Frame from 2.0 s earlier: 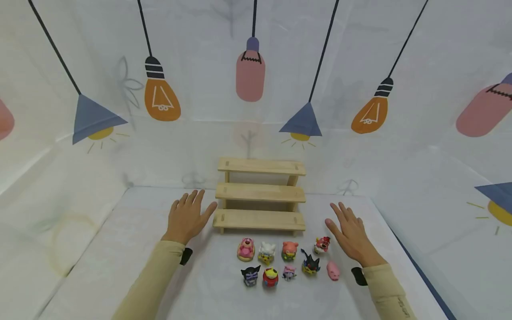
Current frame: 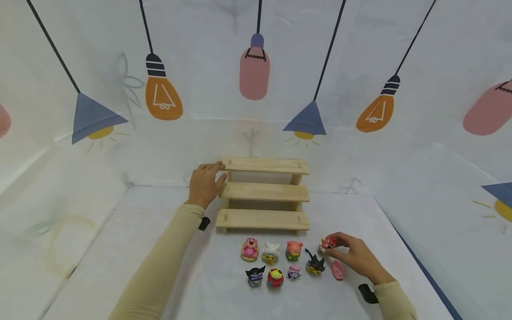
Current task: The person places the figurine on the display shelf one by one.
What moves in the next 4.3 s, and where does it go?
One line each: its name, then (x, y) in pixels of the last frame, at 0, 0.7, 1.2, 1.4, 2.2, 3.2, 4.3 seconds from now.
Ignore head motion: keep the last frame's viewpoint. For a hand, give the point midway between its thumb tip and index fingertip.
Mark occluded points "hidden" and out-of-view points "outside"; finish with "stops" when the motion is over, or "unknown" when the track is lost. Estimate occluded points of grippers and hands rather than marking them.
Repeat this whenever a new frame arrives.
pink bear figurine with red hat: (327, 244) (309, 216) (279, 188) (266, 177) (243, 152) stops
right hand: (328, 248) (312, 220) (280, 189) (266, 178) (242, 151) (252, 152) (310, 203)

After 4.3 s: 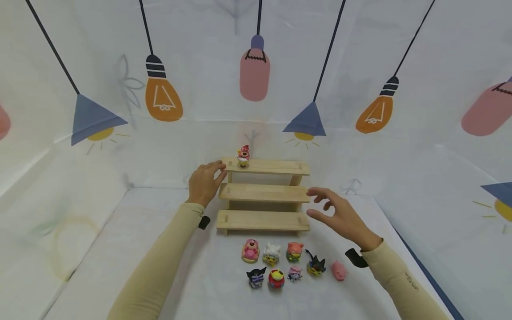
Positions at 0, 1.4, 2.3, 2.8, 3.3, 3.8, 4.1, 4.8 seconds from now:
small pink pig figurine: (338, 271) (339, 272) (335, 255) (317, 233) (287, 209) (273, 179) (266, 169) (263, 164)
right hand: (310, 204) (339, 274) (339, 257) (319, 235) (289, 211) (273, 180) (266, 168) (261, 163)

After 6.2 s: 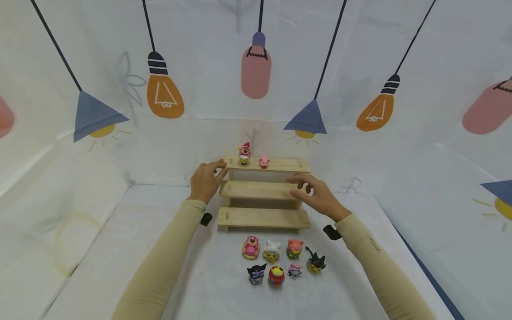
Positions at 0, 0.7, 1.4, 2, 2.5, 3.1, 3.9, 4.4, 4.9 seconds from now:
yellow Pikachu figurine in black costume: (316, 261) (316, 261) (316, 261) (316, 260) (315, 260) (322, 250) (309, 220) (299, 200) (293, 176)
right hand: (291, 187) (320, 242) (322, 265) (322, 266) (322, 266) (327, 257) (314, 226) (303, 205) (298, 179)

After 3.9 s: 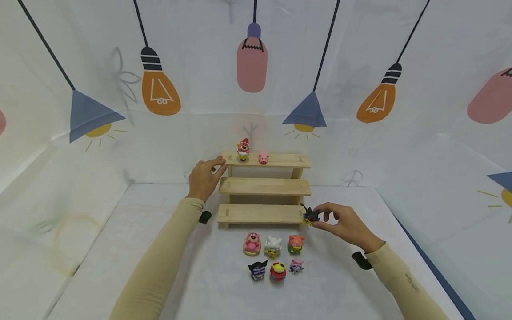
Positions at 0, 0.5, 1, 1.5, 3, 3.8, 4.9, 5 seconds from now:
yellow Pikachu figurine in black costume: (310, 216) (299, 196) (292, 171) (286, 153) stops
left hand: (225, 164) (225, 164) (225, 164) (225, 164) (225, 164) (224, 176) (225, 191) (225, 191)
right hand: (315, 222) (304, 201) (298, 174) (291, 152) (296, 152) (306, 179) (303, 243) (302, 246)

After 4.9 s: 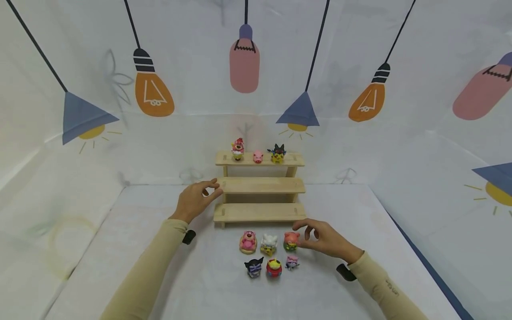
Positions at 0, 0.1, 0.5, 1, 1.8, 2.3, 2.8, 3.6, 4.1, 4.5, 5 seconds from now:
green and yellow figurine with pink hood: (291, 241) (291, 241) (292, 241) (291, 240) (291, 238) (286, 229) (277, 216) (249, 193) (239, 181) stops
right hand: (297, 240) (296, 242) (295, 244) (294, 244) (294, 242) (289, 232) (279, 218) (250, 193) (238, 180) (235, 177) (235, 178)

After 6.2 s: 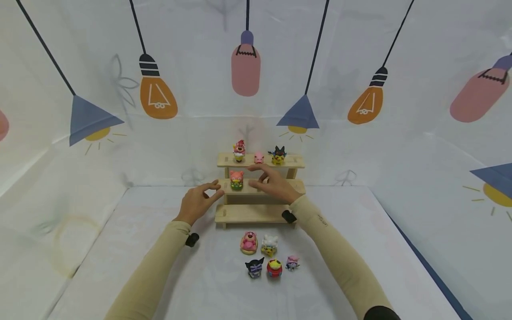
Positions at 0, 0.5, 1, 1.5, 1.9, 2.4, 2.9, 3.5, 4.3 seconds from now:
tiny pink and purple figurine: (293, 262) (293, 262) (293, 262) (293, 262) (293, 262) (292, 262) (291, 262) (291, 260) (292, 243)
right hand: (248, 177) (267, 186) (285, 206) (298, 232) (299, 253) (296, 263) (294, 266) (293, 266) (295, 248)

